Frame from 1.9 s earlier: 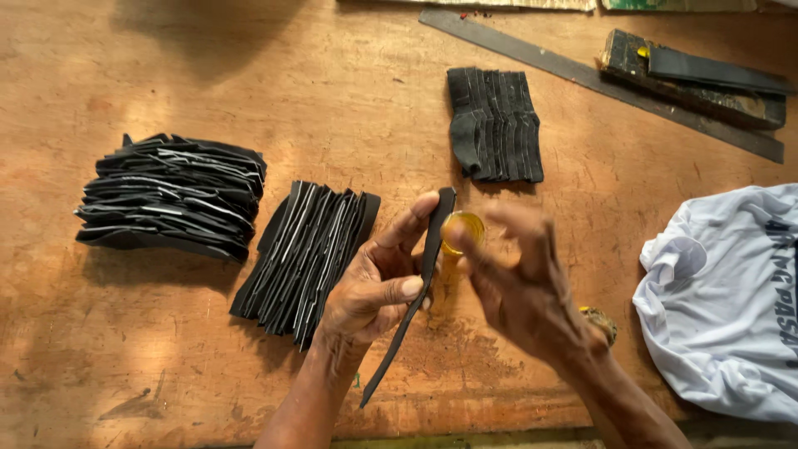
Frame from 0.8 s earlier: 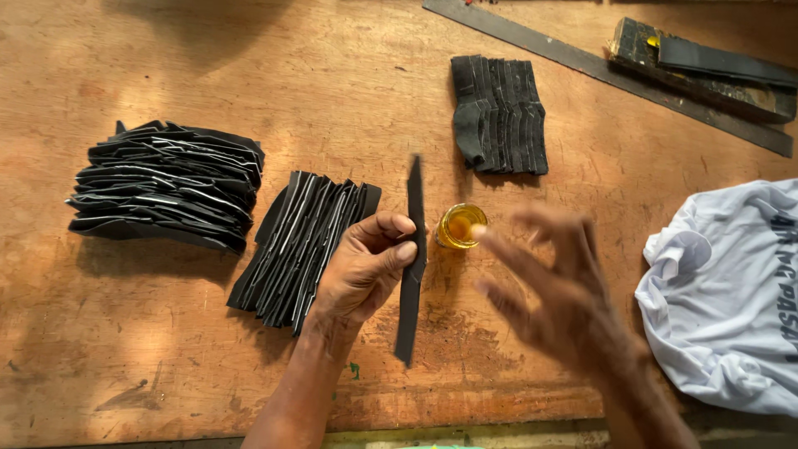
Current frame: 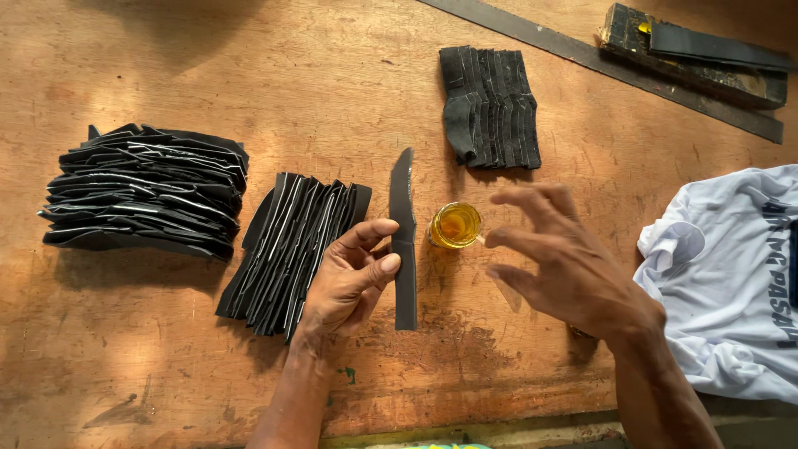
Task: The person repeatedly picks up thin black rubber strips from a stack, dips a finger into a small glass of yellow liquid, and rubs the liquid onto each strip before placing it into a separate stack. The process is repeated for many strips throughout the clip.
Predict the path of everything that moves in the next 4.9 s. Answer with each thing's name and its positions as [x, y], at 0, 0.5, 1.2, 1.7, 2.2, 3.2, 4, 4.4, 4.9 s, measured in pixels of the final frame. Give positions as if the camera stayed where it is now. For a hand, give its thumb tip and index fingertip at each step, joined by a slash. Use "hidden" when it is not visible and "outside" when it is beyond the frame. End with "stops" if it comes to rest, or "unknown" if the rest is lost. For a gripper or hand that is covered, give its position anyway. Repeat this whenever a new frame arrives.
thin black rubber strip: [403, 241] [426, 229] [422, 204] [416, 192] [406, 193] [399, 193] [437, 250] [433, 204] [450, 108]
left hand: [395, 257]/[396, 223] [406, 264]/[415, 211] [407, 265]/[411, 185] [408, 255]/[407, 172] [406, 254]/[404, 170] [403, 256]/[402, 171] [408, 310]/[438, 219] [415, 215]/[419, 205] [439, 104]/[435, 93]
right hand: [491, 282]/[489, 251] [438, 297]/[435, 231] [439, 290]/[430, 241] [449, 275]/[434, 246] [452, 262]/[423, 242] [446, 290]/[414, 279] [455, 226]/[480, 198] [453, 229]/[490, 110] [498, 233]/[601, 106]

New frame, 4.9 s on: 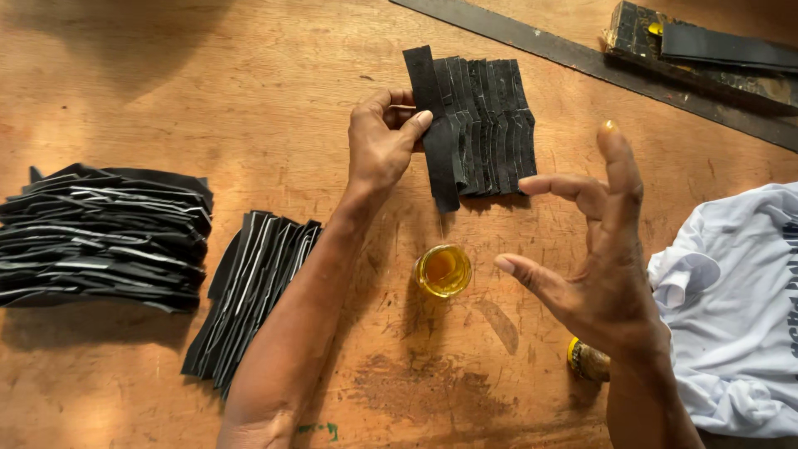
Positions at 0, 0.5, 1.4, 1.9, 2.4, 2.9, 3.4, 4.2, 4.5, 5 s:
thin black rubber strip: hidden hidden hidden hidden [327, 303] [327, 303] [339, 313] [349, 366] [363, 386] [370, 381]
left hand: [428, 112]/[423, 99] [427, 117]/[424, 111] [433, 125]/[436, 107] [436, 143]/[436, 104] [346, 284]/[297, 182] [346, 254]/[296, 187] [355, 244]/[375, 224] [352, 298]/[352, 237] [370, 315]/[384, 252] [376, 323]/[386, 242]
right hand: [493, 261]/[608, 129] [472, 233]/[507, 143] [461, 254]/[486, 169] [478, 247]/[495, 161] [432, 292]/[482, 193] [420, 314]/[469, 202] [442, 320]/[440, 266] [489, 307]/[512, 253] [419, 352]/[423, 260] [419, 346]/[411, 276]

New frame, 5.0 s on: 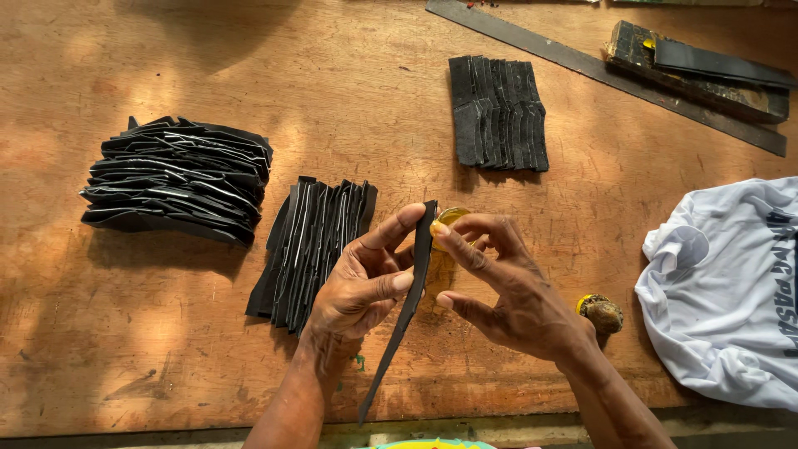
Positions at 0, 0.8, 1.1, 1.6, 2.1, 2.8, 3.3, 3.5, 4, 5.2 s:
thin black rubber strip: [408, 308] [411, 285] [413, 289] [411, 305] [414, 318] [401, 270] [405, 257] [407, 253] [422, 241] [409, 209]
left hand: [407, 279]/[417, 213] [408, 268]/[413, 190] [407, 273]/[417, 195] [408, 290]/[424, 209] [408, 302]/[429, 222] [396, 241]/[394, 221] [394, 262]/[396, 233] [397, 268]/[398, 236] [404, 273]/[412, 219] [405, 261]/[400, 183]
right hand: [441, 307]/[440, 237] [467, 286]/[438, 271] [475, 267]/[429, 259] [472, 269]/[431, 262] [465, 254]/[455, 214] [481, 278]/[474, 227] [471, 282]/[453, 251] [477, 282]/[473, 241] [450, 316]/[447, 244] [445, 303]/[435, 274]

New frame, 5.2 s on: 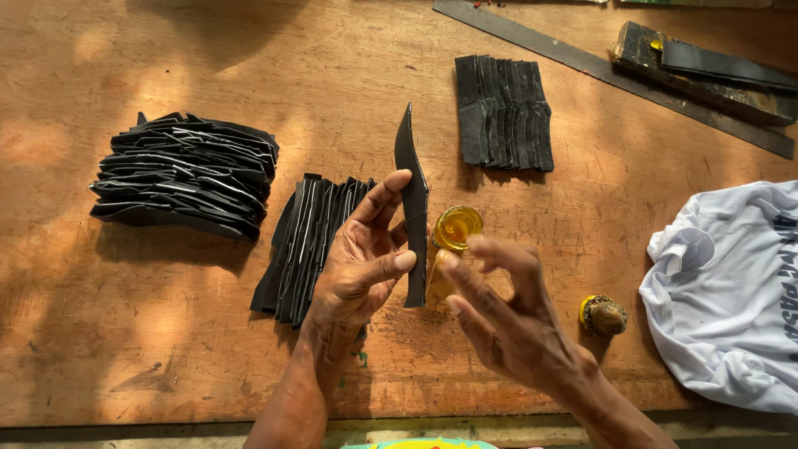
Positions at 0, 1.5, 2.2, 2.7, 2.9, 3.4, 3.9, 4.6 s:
thin black rubber strip: [415, 207] [456, 202] [467, 120] [465, 114] [463, 107] stops
thin black rubber strip: hidden hidden [363, 276] [363, 276] [363, 276] [377, 268] [409, 252] [414, 311]
left hand: [409, 259]/[405, 182] [440, 231]/[447, 227] [452, 127]/[447, 120] [453, 126]/[445, 118] [397, 183]/[387, 195] [367, 217]/[399, 201] [400, 248]/[401, 211] [412, 271]/[427, 219]
right hand: [449, 302]/[439, 273] [470, 261]/[521, 161] [516, 248]/[599, 133] [500, 278]/[535, 169] [493, 303]/[483, 239] [461, 281]/[455, 246] [485, 290]/[478, 248] [443, 306]/[455, 218]

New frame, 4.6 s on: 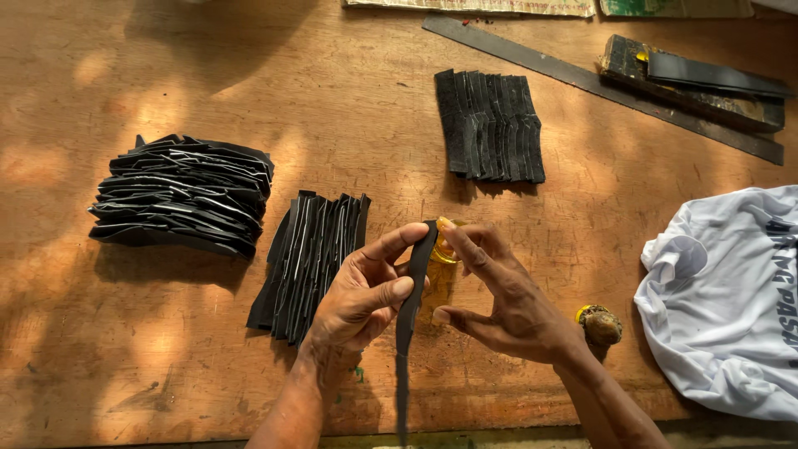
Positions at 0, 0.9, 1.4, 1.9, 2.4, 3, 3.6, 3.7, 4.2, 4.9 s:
thin black rubber strip: [405, 327] [417, 308] [411, 300] [411, 310] [411, 331] [402, 295] [386, 277] [393, 267] [406, 253] [424, 250]
left hand: [406, 285]/[420, 232] [409, 274]/[419, 197] [406, 272]/[412, 194] [408, 278]/[418, 198] [411, 296]/[425, 214] [398, 270]/[405, 211] [384, 276]/[387, 247] [384, 282]/[388, 247] [399, 284]/[401, 237] [406, 290]/[414, 230]
right hand: [439, 318]/[448, 231] [436, 310]/[435, 280] [451, 295]/[432, 280] [451, 284]/[442, 247] [445, 267]/[443, 231] [436, 320]/[416, 292] [467, 290]/[455, 256] [473, 289]/[452, 256] [496, 307]/[506, 250] [441, 315]/[437, 263]

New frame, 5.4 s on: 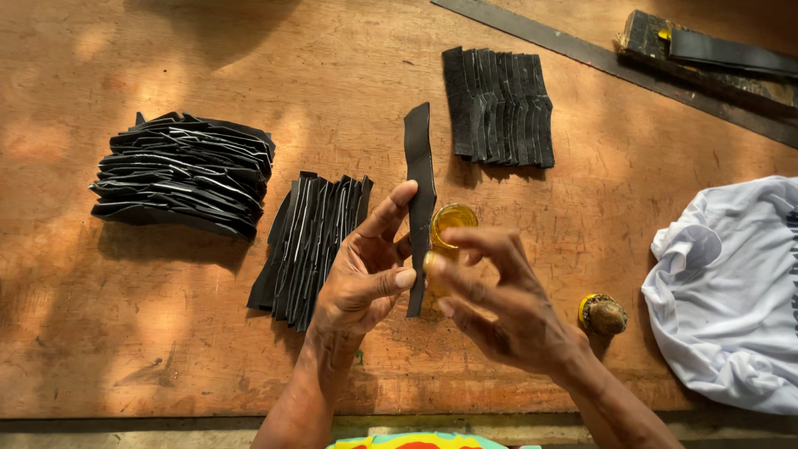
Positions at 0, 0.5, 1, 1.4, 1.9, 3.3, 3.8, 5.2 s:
thin black rubber strip: [421, 210] [418, 195] [410, 191] [409, 193] [420, 215] [457, 194] [443, 112] [453, 114]
left hand: [408, 276]/[410, 194] [411, 265]/[405, 181] [406, 256]/[398, 175] [406, 258]/[400, 178] [404, 284]/[411, 196] [443, 210]/[452, 190] [444, 112]/[437, 100] [395, 177]/[392, 176]
right hand: [443, 306]/[431, 273] [440, 301]/[429, 266] [452, 294]/[418, 281] [445, 313]/[406, 316] [455, 235]/[443, 199] [475, 219]/[506, 124] [494, 226]/[573, 110] [503, 294]/[540, 193]

